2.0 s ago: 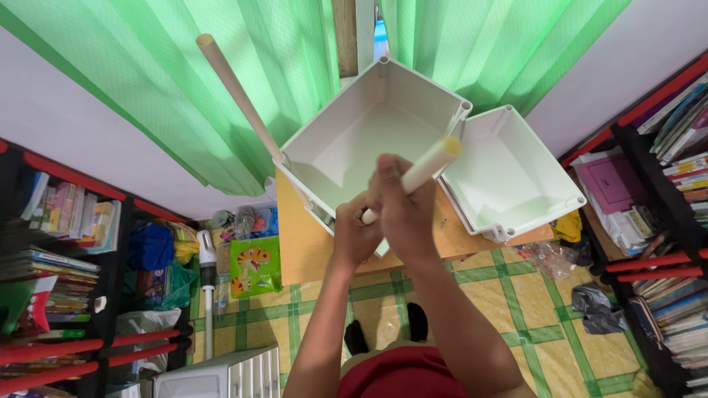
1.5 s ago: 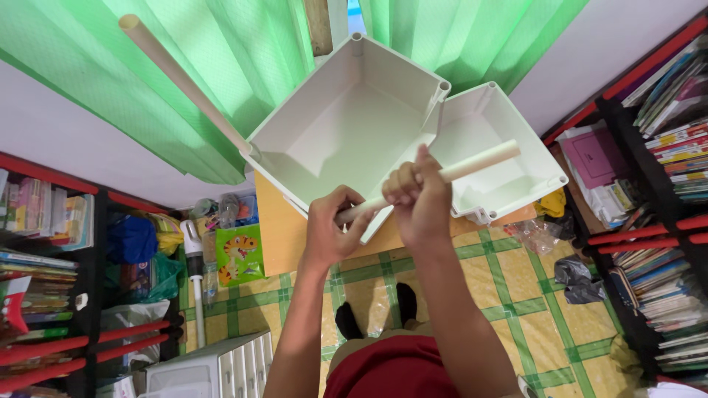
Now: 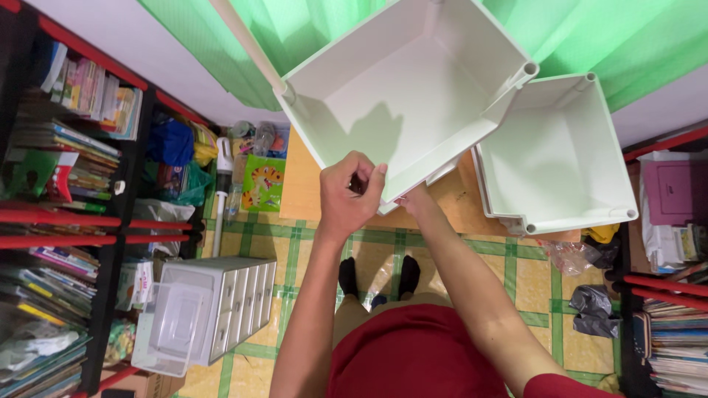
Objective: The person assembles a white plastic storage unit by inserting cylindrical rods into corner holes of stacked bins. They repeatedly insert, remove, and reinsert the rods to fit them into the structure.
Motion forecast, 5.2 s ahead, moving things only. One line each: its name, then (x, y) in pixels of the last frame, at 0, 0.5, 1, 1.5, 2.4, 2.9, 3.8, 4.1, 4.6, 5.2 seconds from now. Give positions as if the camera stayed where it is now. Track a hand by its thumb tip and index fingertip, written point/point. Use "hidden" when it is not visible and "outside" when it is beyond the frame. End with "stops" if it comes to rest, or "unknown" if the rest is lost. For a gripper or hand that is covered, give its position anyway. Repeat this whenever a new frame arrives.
white stacked-bin storage unit: (400, 99) (399, 100) (393, 93) (384, 98) (346, 88) (349, 86) (342, 86) (341, 87) (337, 86) (327, 87)
cream plastic rod: (246, 39) (246, 39) (246, 39) (246, 39) (195, 101) (297, 133) (346, 140) (341, 138) (296, 142) (294, 133)
left hand: (382, 165)/(371, 180) (382, 166)/(370, 180) (382, 167)/(367, 181) (276, 83)/(242, 63) (279, 146)/(271, 145) (348, 180)/(335, 174) (374, 179)/(363, 169) (375, 171)/(365, 160) (376, 155)/(374, 145) (381, 154)/(377, 145)
right hand: (393, 163)/(392, 167) (390, 169)/(387, 178) (399, 210)/(396, 210) (385, 220)/(394, 197) (397, 191)/(408, 158) (446, 129)/(456, 116) (450, 132)/(473, 106) (396, 150)/(374, 127) (375, 105)/(346, 161) (372, 107)/(350, 149)

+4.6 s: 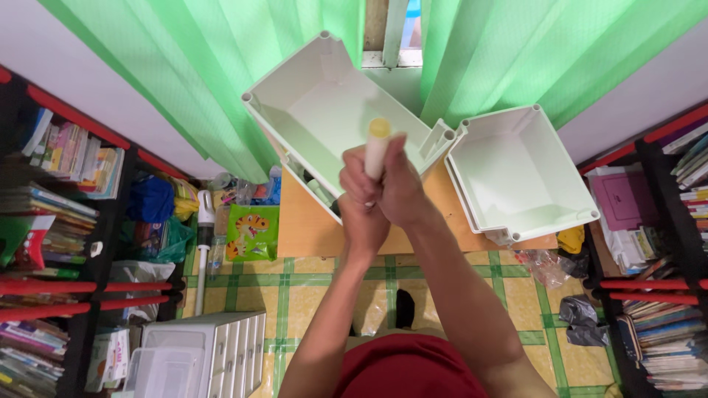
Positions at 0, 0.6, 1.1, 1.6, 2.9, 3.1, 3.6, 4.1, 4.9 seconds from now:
white stacked-bin storage unit: (343, 127) (335, 128) (334, 129) (342, 133) (348, 131) (347, 132) (353, 143) stops
cream plastic rod: (374, 166) (360, 162) (377, 161) (416, 160) (417, 165) (424, 166) (443, 163) (440, 165) (449, 168)
left hand: (385, 183)/(382, 174) (391, 181)/(386, 174) (390, 194)/(374, 202) (403, 187)/(390, 203) (401, 201)/(397, 195) (388, 213)/(383, 187) (289, 85)/(273, 70) (277, 81)/(277, 72) (347, 156)/(341, 136)
right hand: (407, 137)/(374, 187) (403, 139)/(374, 176) (418, 142)/(388, 176) (458, 138)/(416, 173) (379, 164)/(399, 191) (377, 169)/(396, 196) (391, 169)/(413, 198) (393, 171)/(411, 201) (398, 178)/(413, 202)

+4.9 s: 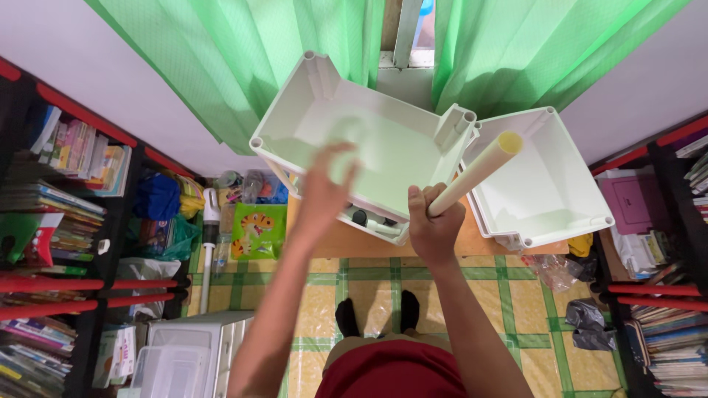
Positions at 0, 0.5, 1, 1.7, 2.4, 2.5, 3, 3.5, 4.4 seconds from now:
white stacked-bin storage unit: (363, 149) (369, 153) (383, 142) (375, 140) (364, 150) (368, 150) (371, 148) (374, 147) (369, 150)
cream plastic rod: (467, 181) (449, 196) (419, 197) (410, 194) (484, 164) (492, 163) (503, 163) (521, 171) (526, 157)
left hand: (357, 164)/(351, 144) (492, 197)/(468, 205) (482, 196)/(442, 216) (383, 211)/(390, 191) (425, 217)/(417, 215) (429, 216)/(422, 214) (441, 219)/(427, 216) (447, 223)/(425, 218) (452, 216)/(430, 214)
right hand: (410, 187)/(425, 212) (420, 200)/(410, 203) (392, 230)/(399, 200) (392, 191)/(389, 219) (452, 165)/(446, 201) (462, 163)/(449, 199) (464, 163)/(462, 202) (482, 164)/(480, 199) (515, 133)/(483, 176)

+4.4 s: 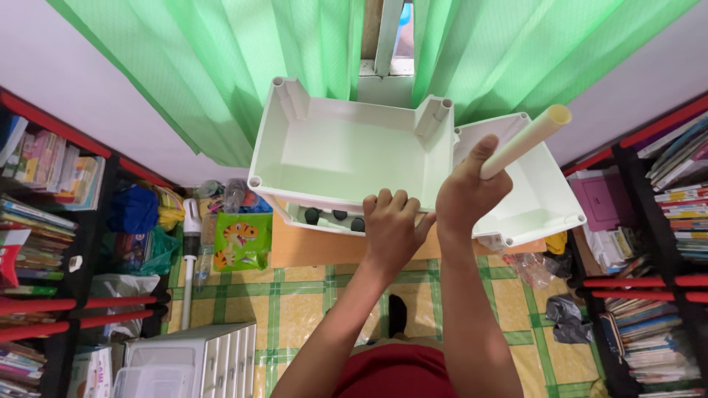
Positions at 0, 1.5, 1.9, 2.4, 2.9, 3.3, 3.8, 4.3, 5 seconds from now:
left hand: (434, 217)/(413, 216) (450, 202)/(440, 201) (454, 202)/(441, 200) (454, 201)/(441, 198) (452, 203)/(442, 200) (453, 206)/(440, 201) (437, 203)/(435, 206) (451, 209)/(441, 202) (448, 210)/(440, 209)
right hand: (489, 138)/(461, 178) (592, 98)/(523, 143) (550, 115)/(512, 132) (569, 108)/(511, 128) (527, 114)/(491, 139) (550, 128)/(499, 150) (513, 153)/(472, 169) (461, 155)/(467, 182) (447, 157)/(452, 185)

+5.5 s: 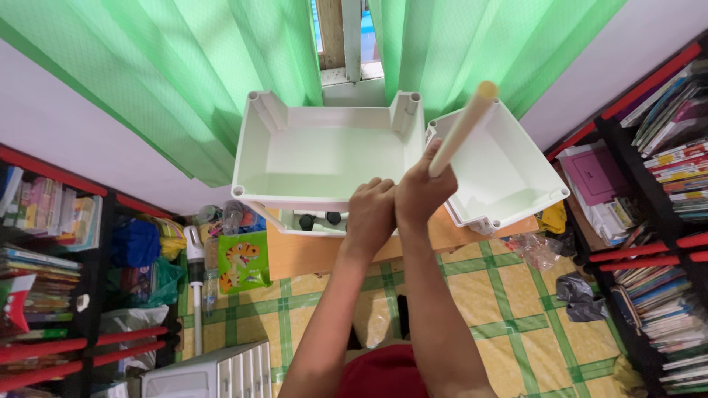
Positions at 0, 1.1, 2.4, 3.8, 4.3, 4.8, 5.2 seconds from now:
cream plastic rod: (451, 144) (449, 142) (452, 133) (457, 148) (450, 149) (443, 146) (435, 149)
left hand: (402, 204)/(402, 203) (419, 200)/(410, 199) (424, 197)/(406, 198) (415, 201)/(405, 201) (412, 205)/(404, 202) (412, 195)/(408, 187) (421, 195)/(417, 188)
right hand: (438, 140)/(419, 167) (413, 133)/(420, 168) (418, 127)/(435, 159) (415, 182)/(413, 174) (406, 193)/(409, 182) (410, 193)/(413, 176) (414, 188)/(427, 171)

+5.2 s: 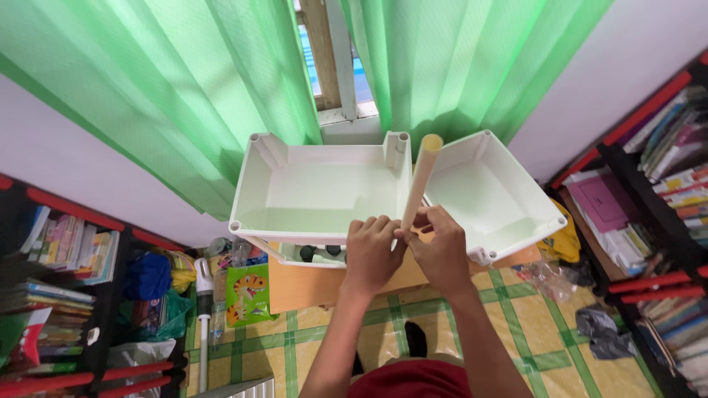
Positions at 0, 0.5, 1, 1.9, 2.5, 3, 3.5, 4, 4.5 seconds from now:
white stacked-bin storage unit: (321, 197) (332, 193) (334, 187) (340, 192) (342, 195) (342, 192) (344, 195) (341, 193) (333, 194)
cream plastic rod: (417, 190) (412, 179) (415, 177) (414, 183) (426, 171) (427, 184) (431, 174) (418, 172) (430, 174)
left hand: (407, 234)/(403, 227) (411, 233)/(411, 218) (412, 224)/(412, 204) (434, 197)/(429, 195) (434, 196)/(431, 188) (434, 196)/(428, 196) (435, 195)/(428, 181) (433, 197)/(422, 185) (432, 195)/(428, 194)
right hand: (399, 228)/(411, 212) (411, 215)/(411, 198) (414, 211)/(408, 189) (421, 210)/(407, 190) (420, 202)/(410, 182) (422, 216)/(413, 191) (422, 208)/(416, 190) (422, 211)/(418, 189) (430, 204)/(408, 175)

